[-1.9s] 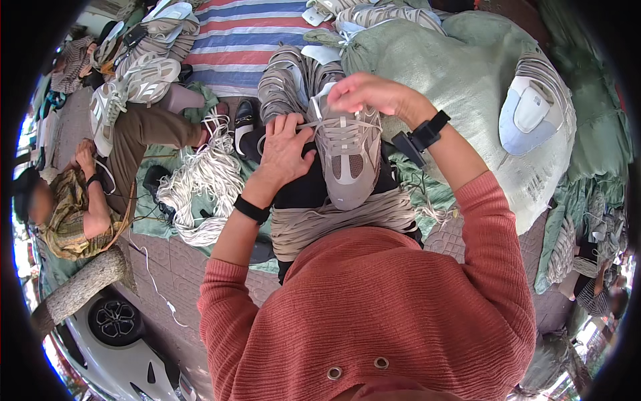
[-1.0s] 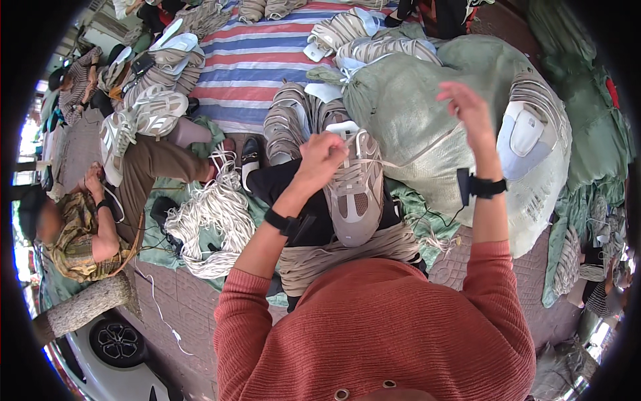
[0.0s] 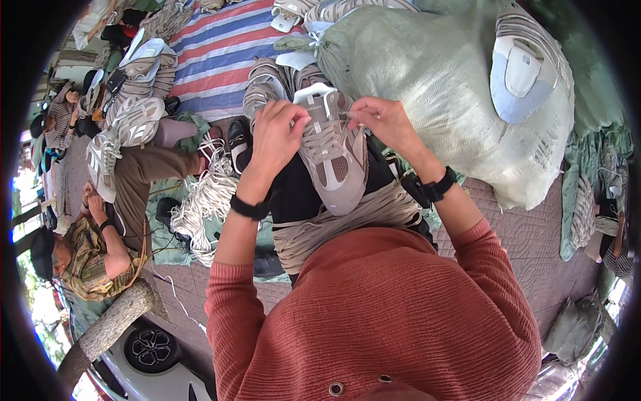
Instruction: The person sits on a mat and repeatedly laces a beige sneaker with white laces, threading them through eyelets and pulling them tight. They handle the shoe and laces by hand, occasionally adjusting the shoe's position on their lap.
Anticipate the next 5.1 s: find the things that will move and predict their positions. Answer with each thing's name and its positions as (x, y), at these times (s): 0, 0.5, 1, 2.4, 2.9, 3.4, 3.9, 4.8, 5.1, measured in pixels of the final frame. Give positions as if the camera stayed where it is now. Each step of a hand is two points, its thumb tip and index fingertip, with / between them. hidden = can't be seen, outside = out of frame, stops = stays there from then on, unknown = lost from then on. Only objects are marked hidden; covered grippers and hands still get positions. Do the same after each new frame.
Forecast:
beige shoelace: (324, 135) (327, 135) (328, 136) (272, 123) (282, 126) (282, 124) (262, 138) (334, 127) (327, 131)
left hand: (303, 119)/(301, 116) (323, 121)/(320, 115) (325, 121)/(327, 112) (108, 147)/(108, 149) (130, 131)/(139, 123) (125, 157)/(125, 155) (144, 173)/(143, 175) (291, 128)/(291, 128) (294, 130)/(292, 129)
right hand: (353, 114)/(353, 116) (347, 116)/(345, 112) (341, 118)/(340, 117) (340, 111)/(337, 107) (336, 121)/(337, 114) (335, 121)/(338, 118) (302, 144)/(297, 141) (489, 63)/(480, 60) (315, 101)/(312, 102)

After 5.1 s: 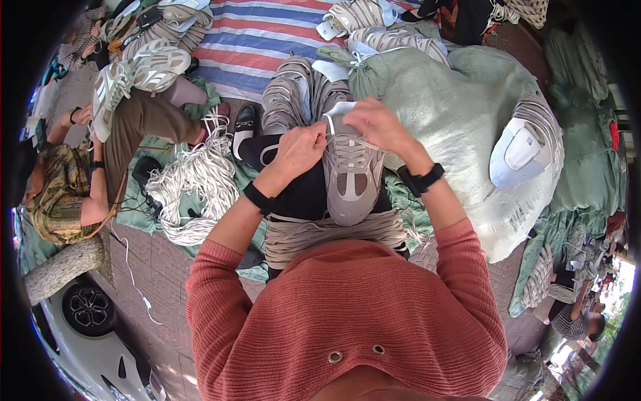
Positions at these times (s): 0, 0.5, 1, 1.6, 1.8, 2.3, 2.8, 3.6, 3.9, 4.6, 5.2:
beige shoelace: (351, 148) (343, 149) (372, 131) (362, 144) (353, 138) (331, 140) (350, 153) (303, 114) (292, 87) (367, 133) (350, 139)
left hand: (321, 137)/(319, 135) (325, 138)/(320, 141) (321, 128)/(321, 123) (356, 130)/(357, 122) (345, 114)/(346, 113) (241, 116)/(237, 114) (353, 133)/(357, 125) (180, 68)/(178, 67) (201, 35)/(214, 36) (275, 139)/(279, 134) (323, 130)/(321, 128)
right hand: (353, 119)/(349, 118) (335, 135)/(330, 131) (485, 97)/(478, 92) (380, 127)/(374, 130) (382, 134)/(376, 138) (373, 138)/(368, 147) (366, 137)/(368, 148) (362, 123)/(363, 123) (329, 131)/(331, 130) (482, 137)/(477, 133) (366, 102)/(358, 103)

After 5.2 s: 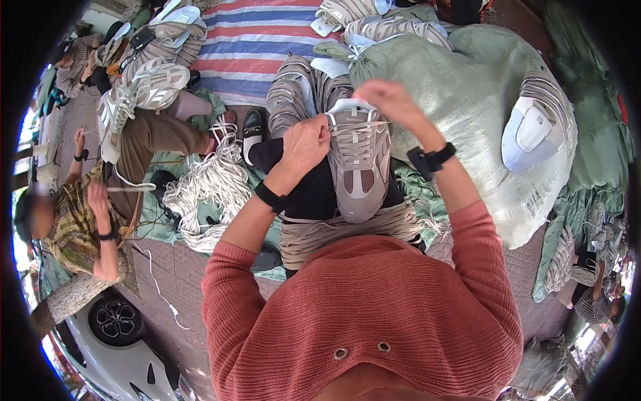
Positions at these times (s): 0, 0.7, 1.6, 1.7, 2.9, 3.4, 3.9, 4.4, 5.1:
beige shoelace: (354, 135) (348, 148) (364, 137) (365, 138) (364, 144) (354, 134) (347, 137) (365, 126) (374, 153)
left hand: (325, 130)/(323, 128) (316, 140)/(314, 130) (352, 121)/(350, 113) (353, 120)/(352, 112) (360, 125)/(363, 119) (326, 105)/(322, 104) (270, 158)/(266, 151) (314, 192)/(317, 187) (340, 171)/(341, 167)
right hand: (365, 97)/(356, 98) (338, 132)/(333, 126) (391, 117)/(389, 121) (386, 119)/(384, 122) (376, 126)/(376, 131) (379, 122)/(381, 138) (376, 103)/(372, 101) (365, 94)/(358, 88) (420, 68)/(413, 63)

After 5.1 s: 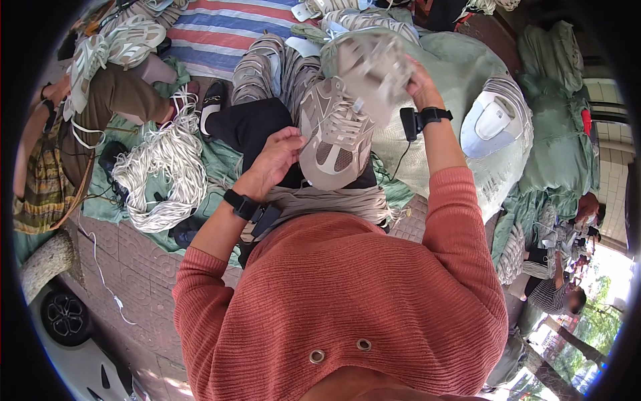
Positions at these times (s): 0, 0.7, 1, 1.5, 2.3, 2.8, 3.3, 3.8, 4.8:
beige sneaker upper with laces: (334, 135) (335, 131) (385, 119) (500, 163) (489, 114) (482, 120) stops
beige sneaker upper with laces: (375, 72) (333, 114) (384, 97) (497, 153) (490, 110) hidden hidden hidden hidden
left hand: (305, 136)/(306, 134) (302, 134)/(299, 133) (344, 113)/(340, 100) (309, 85)/(308, 75) (257, 86)/(256, 78) (257, 91)/(257, 84) (239, 124)/(237, 122) (227, 132)/(226, 127) (250, 85)/(234, 54)
right hand: (394, 54)/(387, 50) (375, 80)/(356, 88) (428, 110)/(408, 103) (481, 135)/(491, 139) (457, 104)/(472, 100) (434, 129)/(438, 123) (301, 75)/(301, 72) (258, 107)/(257, 82) (360, 30)/(344, 22)

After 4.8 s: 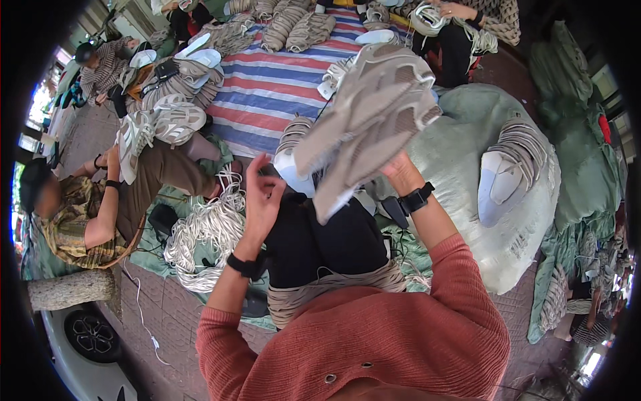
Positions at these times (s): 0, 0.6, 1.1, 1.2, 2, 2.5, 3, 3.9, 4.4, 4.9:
unlaced beige sneaker upper: (376, 150) (406, 176) (393, 164) (335, 182) (155, 187) (136, 207) (296, 204) (304, 178) (348, 173) (385, 225)
unlaced beige sneaker upper: (359, 102) (392, 142) (382, 135) (311, 156) (177, 174) (123, 247) (228, 185) (231, 195) (269, 182) (306, 183)
black cord: hidden (298, 137) (297, 146) (296, 148) (292, 174) (360, 191) (486, 333) (532, 236) (528, 255) (528, 255)
left hand: (284, 184)/(267, 155) (218, 151)/(229, 154) (274, 154)/(276, 152) (289, 160)/(300, 162) (194, 166)/(203, 168) (150, 204)/(169, 179) (269, 182)/(281, 173) (272, 146)/(283, 146) (313, 144)/(335, 144) (309, 212)/(330, 218)
right hand: (373, 124)/(359, 115) (416, 163)/(410, 154) (418, 156)/(415, 144) (374, 157)/(367, 145) (354, 184)/(348, 184) (522, 207)/(514, 208) (528, 360)/(527, 356) (546, 210)/(546, 209) (452, 188)/(438, 184) (437, 186)/(419, 183)

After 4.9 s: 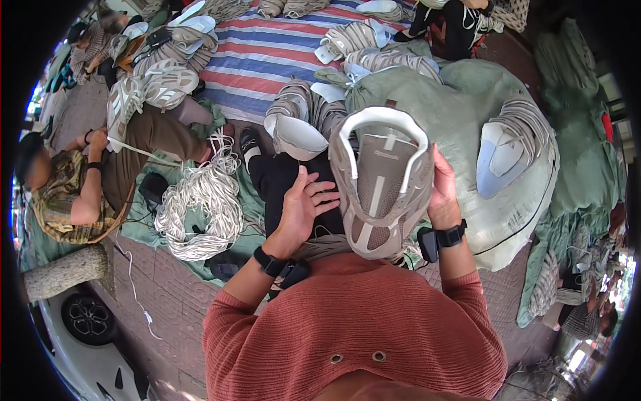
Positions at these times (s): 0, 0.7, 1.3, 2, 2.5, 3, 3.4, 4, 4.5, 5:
unlaced beige sneaker upper: (381, 182) (435, 184) (346, 176) (355, 192) (350, 184) (351, 191) hidden hidden hidden hidden
unlaced beige sneaker upper: (298, 138) (320, 111) (331, 130) (341, 163) (340, 159) (347, 166) (354, 172) (360, 177) (358, 187) (356, 182)
left hand: (300, 167)/(323, 176) (294, 139)/(309, 147) (297, 198)/(285, 154) (336, 223)/(329, 205) (324, 190)/(325, 194) (325, 195)/(322, 190) (340, 169)/(313, 141) (329, 150)/(316, 128) (339, 171)/(331, 136) (341, 174)/(321, 131)
right hand: (435, 145)/(417, 141) (499, 146)/(470, 133) (371, 121)/(354, 121) (333, 111)/(330, 109) (338, 98)/(336, 94) (352, 113)/(345, 110) (348, 118)/(342, 112) (359, 130)/(352, 124) (339, 144)/(342, 133) (342, 145)/(338, 127)

